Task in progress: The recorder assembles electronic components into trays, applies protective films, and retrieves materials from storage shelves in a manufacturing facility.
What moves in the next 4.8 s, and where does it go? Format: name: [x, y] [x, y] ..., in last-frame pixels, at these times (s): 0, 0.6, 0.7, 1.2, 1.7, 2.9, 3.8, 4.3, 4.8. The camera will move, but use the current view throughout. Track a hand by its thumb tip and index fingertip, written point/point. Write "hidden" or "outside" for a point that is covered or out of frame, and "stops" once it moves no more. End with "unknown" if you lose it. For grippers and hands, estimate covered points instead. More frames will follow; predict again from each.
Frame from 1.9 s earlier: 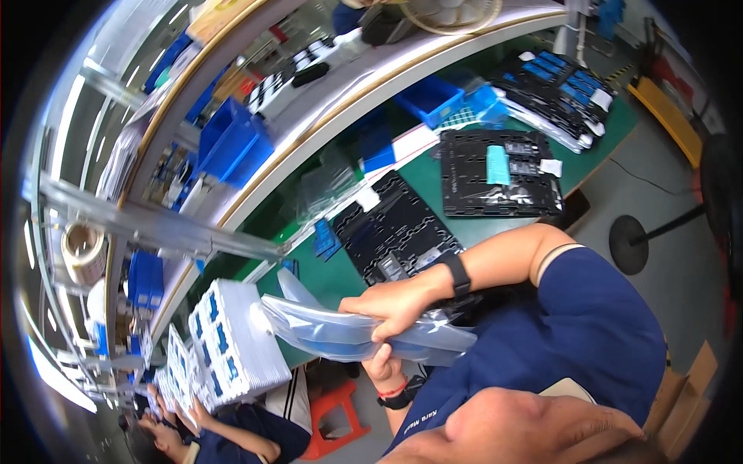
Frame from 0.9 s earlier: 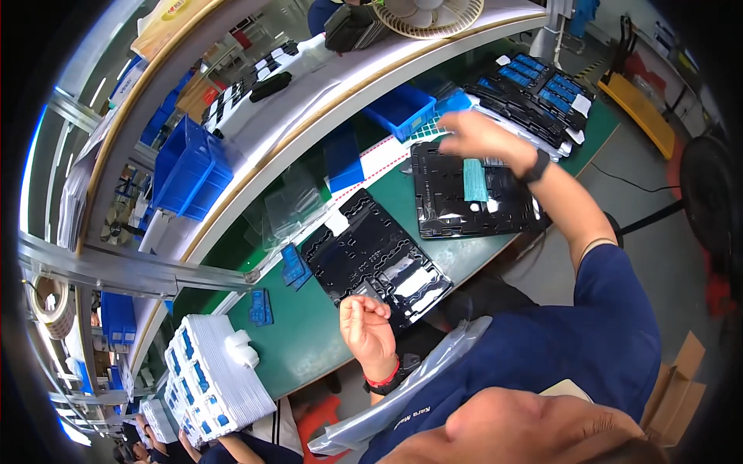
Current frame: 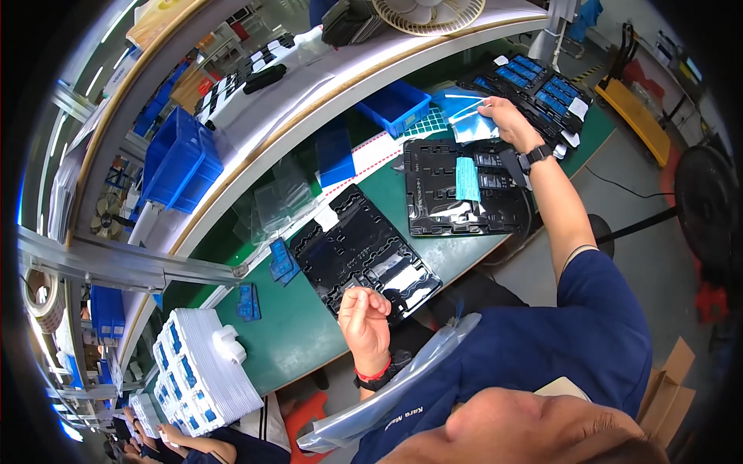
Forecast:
long clear bag of blue films: [397, 386] [394, 401] [390, 402] [384, 407] [370, 418] [387, 415] [401, 422] [399, 425] [383, 434]
light blue film in clear sleeve: [468, 115] [396, 241] [382, 284] [322, 312] [315, 331] [332, 341] [343, 347] [329, 357] [313, 392]
dark blue film pack: [334, 154] [334, 154] [334, 154] [334, 154] [347, 158] [369, 130] [388, 228] [303, 286] [294, 357]
left hand: [359, 295]/[366, 295] [378, 295]/[389, 267] [367, 304]/[376, 275] [346, 312]/[334, 300] [328, 323]/[316, 311] [337, 320]/[327, 310] [366, 337]/[352, 321] [354, 343]/[346, 328] [323, 380]/[307, 366]
right hand: [477, 110]/[474, 108] [435, 238]/[409, 203] [427, 284]/[393, 257] [335, 155]/[351, 151] [335, 150]/[331, 118] [351, 115]/[354, 119] [400, 233]/[372, 202] [356, 301]/[328, 290] [297, 362]/[276, 345]

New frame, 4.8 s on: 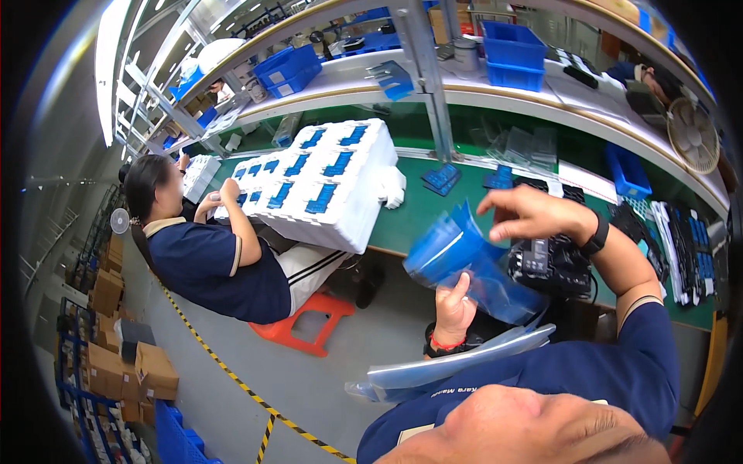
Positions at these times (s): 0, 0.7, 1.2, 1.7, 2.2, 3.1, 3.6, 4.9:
long clear bag of blue films: [453, 368] [345, 341] [293, 348] [326, 394] [274, 462] [181, 457] [153, 440] [140, 451]
light blue film in clear sleeve: [474, 273] [375, 232] [314, 232] [296, 264] [217, 357] [151, 418] [143, 427] [132, 441]
dark blue film pack: [461, 241] [369, 216] [325, 208] [304, 235] [212, 333] [149, 410] [139, 420] hidden
notched blue film strip: [391, 80] [389, 75] [337, 108] [326, 117] [208, 209] [137, 333] [123, 370] [125, 421]
left hand: [467, 278]/[466, 257] [374, 253]/[373, 239] [293, 233]/[296, 221] [273, 272]/[271, 263] [205, 370]/[200, 361] [155, 422]/[151, 419] [142, 435]/[142, 435] [132, 441]/[133, 442]
right hand: [495, 238]/[486, 213] [407, 111]/[405, 96] [384, 109]/[378, 108] [350, 122]/[345, 123] [244, 193]/[238, 190] [147, 319]/[144, 319] [131, 360]/[131, 361] [128, 408]/[128, 411]

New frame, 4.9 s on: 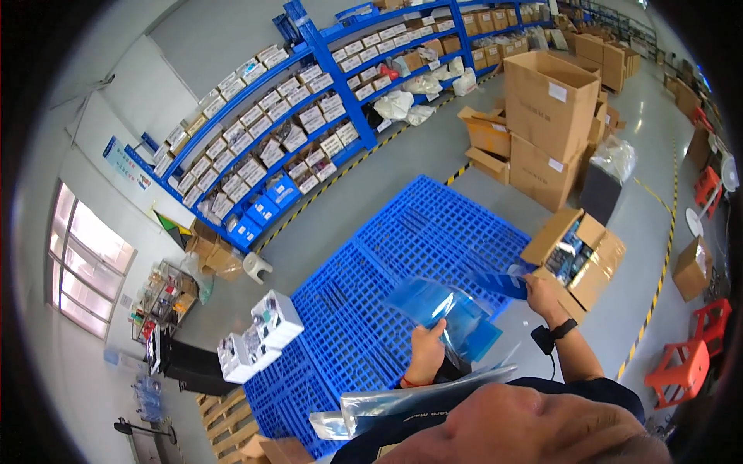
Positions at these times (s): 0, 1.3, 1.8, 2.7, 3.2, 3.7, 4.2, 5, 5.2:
long clear bag of blue films: [416, 401] [380, 125] [376, 91] [419, 63] [434, 52] [444, 46] [443, 47] [423, 54] [420, 54]
light blue film in clear sleeve: [445, 316] [397, 95] [398, 72] [435, 52] [437, 46] [436, 43] [434, 43] [392, 40] [368, 45]
notched blue film strip: [500, 282] [458, 96] [464, 82] [452, 35] [446, 20] [441, 32] [436, 23] hidden hidden
left hand: [443, 323]/[443, 319] [396, 97]/[397, 99] [398, 73]/[400, 74] [433, 52]/[435, 52] [435, 45]/[435, 46] [435, 43]/[434, 43] [436, 43]/[434, 43] [407, 52]/[405, 53] [402, 54]/[399, 54]
right hand: [531, 287]/[523, 277] [480, 99]/[477, 98] [480, 83]/[479, 84] [465, 34]/[460, 32] [457, 18]/[454, 16] [449, 30]/[449, 30] [435, 34]/[433, 34] [389, 38]/[386, 38] [368, 39]/[366, 40]

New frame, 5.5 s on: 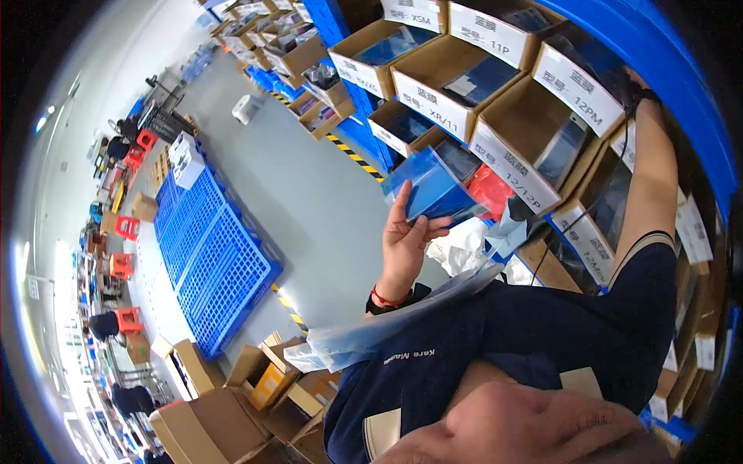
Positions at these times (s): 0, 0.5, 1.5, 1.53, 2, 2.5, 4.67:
long clear bag of blue films: [395, 325] [398, 318] [370, 331] [369, 331] [363, 337] [372, 316] [501, 366]
dark blue film pack: [432, 189] [452, 192] [450, 108] [451, 105] [439, 56] [475, 76] [475, 76]
left hand: [421, 216]/[407, 184] [437, 216]/[408, 178] [396, 234]/[374, 200] [394, 234]/[372, 200] [367, 236]/[350, 210] [377, 210]/[365, 191] [540, 387]/[560, 381]
right hand: [601, 37]/[604, 30] [475, 138]/[484, 151] [467, 92]/[465, 83] [469, 87]/[466, 78] [460, 47]/[459, 44] [455, 51]/[453, 39] [699, 331]/[703, 316]

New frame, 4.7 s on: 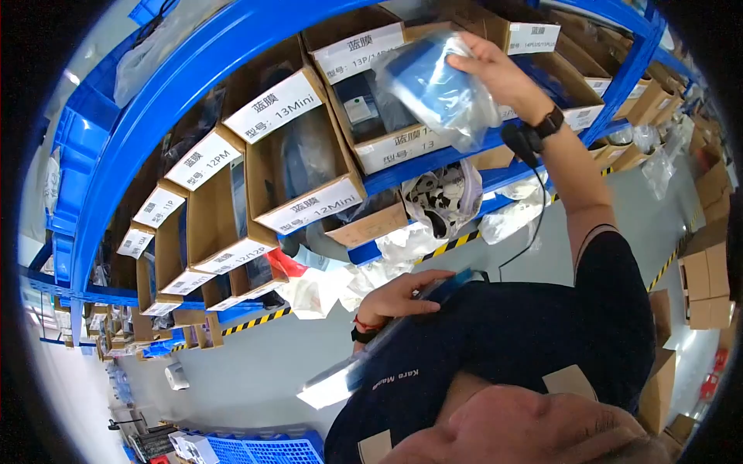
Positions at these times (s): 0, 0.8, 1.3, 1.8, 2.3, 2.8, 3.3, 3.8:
long clear bag of blue films: [381, 346] [388, 344] [387, 337] [378, 334] [364, 326] [361, 330] [250, 239] [187, 210]
crinkled clear bag of blue films: [435, 87] [413, 107] [405, 110] [370, 98] [373, 111] stops
left hand: [436, 308]/[451, 277] [421, 295]/[429, 244] [418, 300]/[426, 254] [415, 294]/[428, 249] [416, 284]/[425, 243] [398, 276]/[400, 249] [346, 284]/[359, 273] [294, 318]/[302, 306]
right hand: [450, 63]/[436, 53] [443, 109]/[427, 96] [431, 107]/[421, 100] [381, 92]/[381, 88] [389, 312]/[373, 298] [395, 321]/[379, 302] [255, 245]/[258, 232] [184, 200]/[192, 204]

